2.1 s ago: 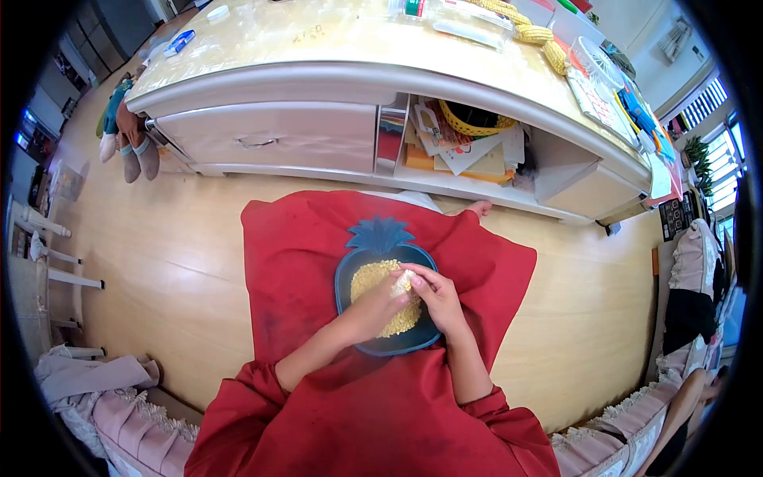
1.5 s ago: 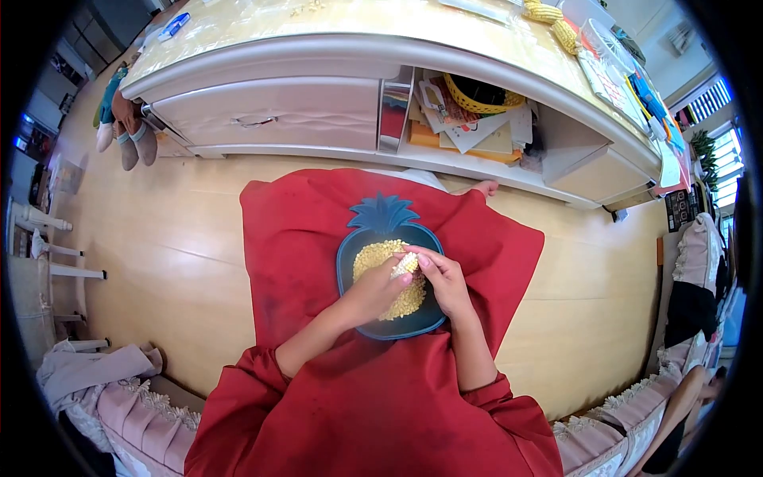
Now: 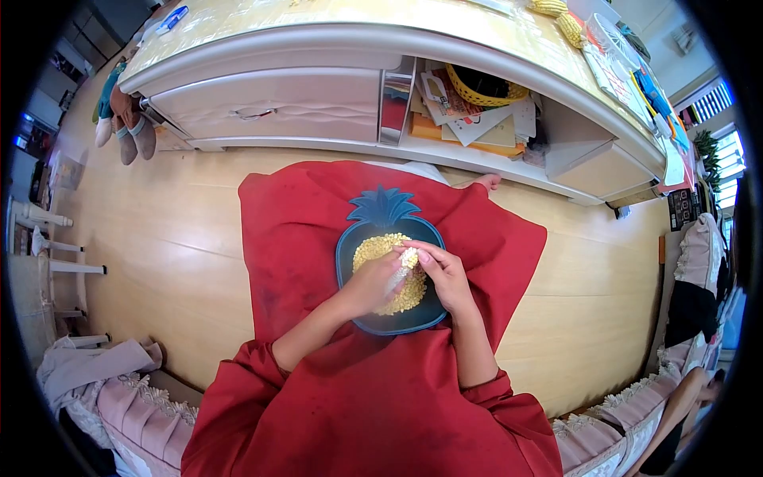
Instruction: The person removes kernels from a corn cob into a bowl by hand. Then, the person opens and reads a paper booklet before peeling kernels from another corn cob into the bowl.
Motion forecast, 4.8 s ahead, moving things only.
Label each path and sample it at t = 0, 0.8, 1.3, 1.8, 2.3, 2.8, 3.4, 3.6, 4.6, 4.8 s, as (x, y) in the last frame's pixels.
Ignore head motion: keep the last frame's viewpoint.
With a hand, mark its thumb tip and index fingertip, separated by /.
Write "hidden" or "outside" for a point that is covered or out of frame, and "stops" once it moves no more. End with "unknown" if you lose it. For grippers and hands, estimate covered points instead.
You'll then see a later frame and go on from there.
left hand: (400, 256)/(410, 270) (402, 254)/(405, 276) (401, 253)/(404, 280) (397, 251)/(407, 275) (402, 258)/(407, 277) (405, 256)/(409, 273) (411, 264)/(413, 264) (412, 266)/(415, 261) (404, 261)/(408, 272) (409, 264)/(409, 271)

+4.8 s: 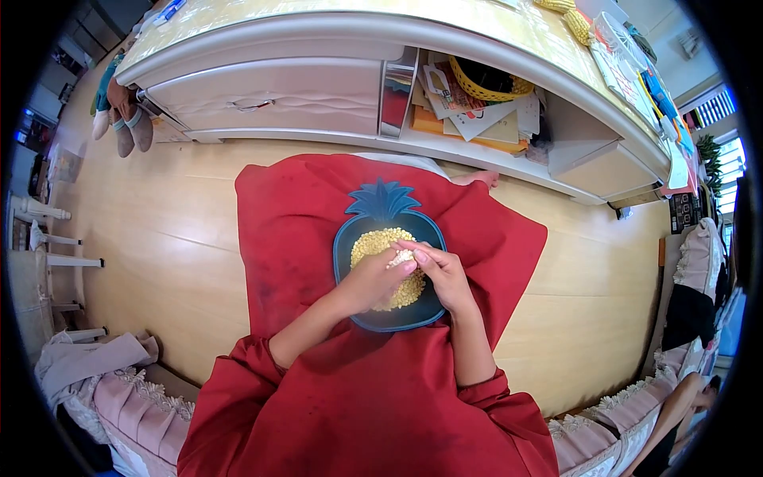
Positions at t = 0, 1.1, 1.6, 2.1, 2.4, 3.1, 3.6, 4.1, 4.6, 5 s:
long, mostly stripped corn cob: (398, 262) (392, 276) (390, 281) (389, 287) (394, 285) (402, 268) (410, 261) outside outside outside
left hand: (408, 262)/(407, 268) (392, 248)/(409, 254) (397, 249)/(412, 262) (392, 254)/(406, 262) (396, 260)/(410, 257) (403, 261)/(410, 251) (377, 234)/(382, 207) (346, 220)/(339, 189) (345, 206)/(343, 193) (350, 197)/(347, 184)
right hand: (417, 253)/(400, 244) (414, 255)/(399, 242) (414, 255)/(399, 242) (412, 258)/(397, 249) (414, 257)/(399, 250) (405, 284)/(426, 230) (413, 264)/(420, 240) (362, 3)/outside outside (600, 46)/(595, 37)

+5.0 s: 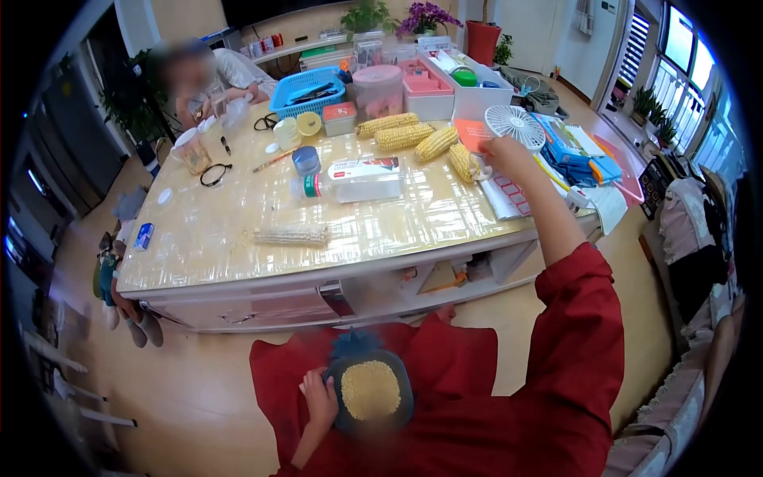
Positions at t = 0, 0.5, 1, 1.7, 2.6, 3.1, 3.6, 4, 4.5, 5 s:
orange paper booklet: (475, 135) (490, 113) (411, 331) (364, 387) (365, 393) (363, 387) (362, 375) (381, 369) (379, 383) (397, 370)
left hand: (331, 380)/(326, 371) (331, 380)/(326, 372) (342, 379)/(324, 357) (388, 410)/(342, 366) (328, 401)/(355, 384) (314, 393)/(345, 377) (333, 397)/(346, 383) (369, 405)/(350, 380) (351, 393)/(357, 387) (350, 388)/(364, 385)
right hand: (490, 160)/(484, 150) (521, 113)/(520, 103) (434, 288)/(426, 279) (380, 392)/(375, 381) (397, 381)/(384, 385) (406, 371)/(396, 373) (406, 381)/(399, 362) (402, 371)/(394, 367) (396, 369)/(388, 373) (421, 354)/(414, 358)

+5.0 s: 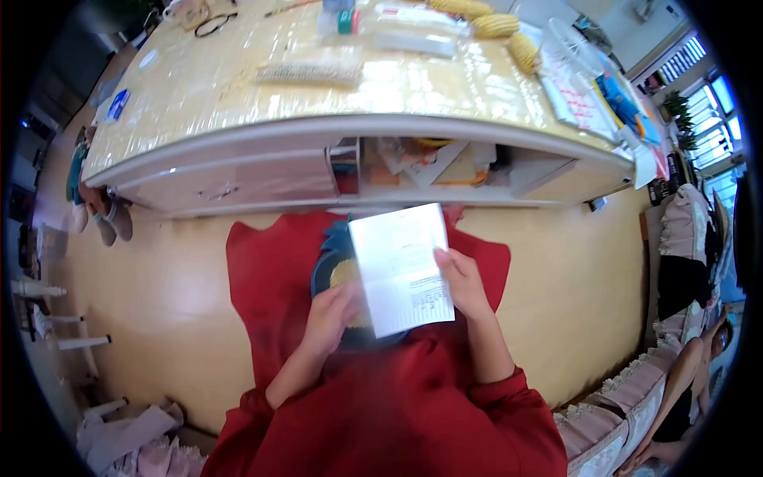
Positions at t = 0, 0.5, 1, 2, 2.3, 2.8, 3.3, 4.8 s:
orange paper booklet: (402, 270) (584, 116) (558, 76) (560, 92) stops
short yellow corn cob: (523, 52) (523, 52) (523, 52) (564, 47) (433, 305) (390, 331) (382, 312) (379, 314)
left hand: (348, 285)/(363, 283) (336, 279)/(353, 292) (353, 296)/(357, 278) (352, 297)/(360, 288) (364, 298)/(372, 289) (364, 332)/(372, 317) (354, 308)/(362, 301) (357, 314)/(364, 302)
right hand: (441, 252)/(428, 256) (613, 142)/(608, 115) (571, 35)/(562, 25) (563, 59)/(573, 46) (451, 328)/(435, 281) (415, 323)/(389, 309) (388, 311)/(381, 308) (386, 309)/(383, 308)

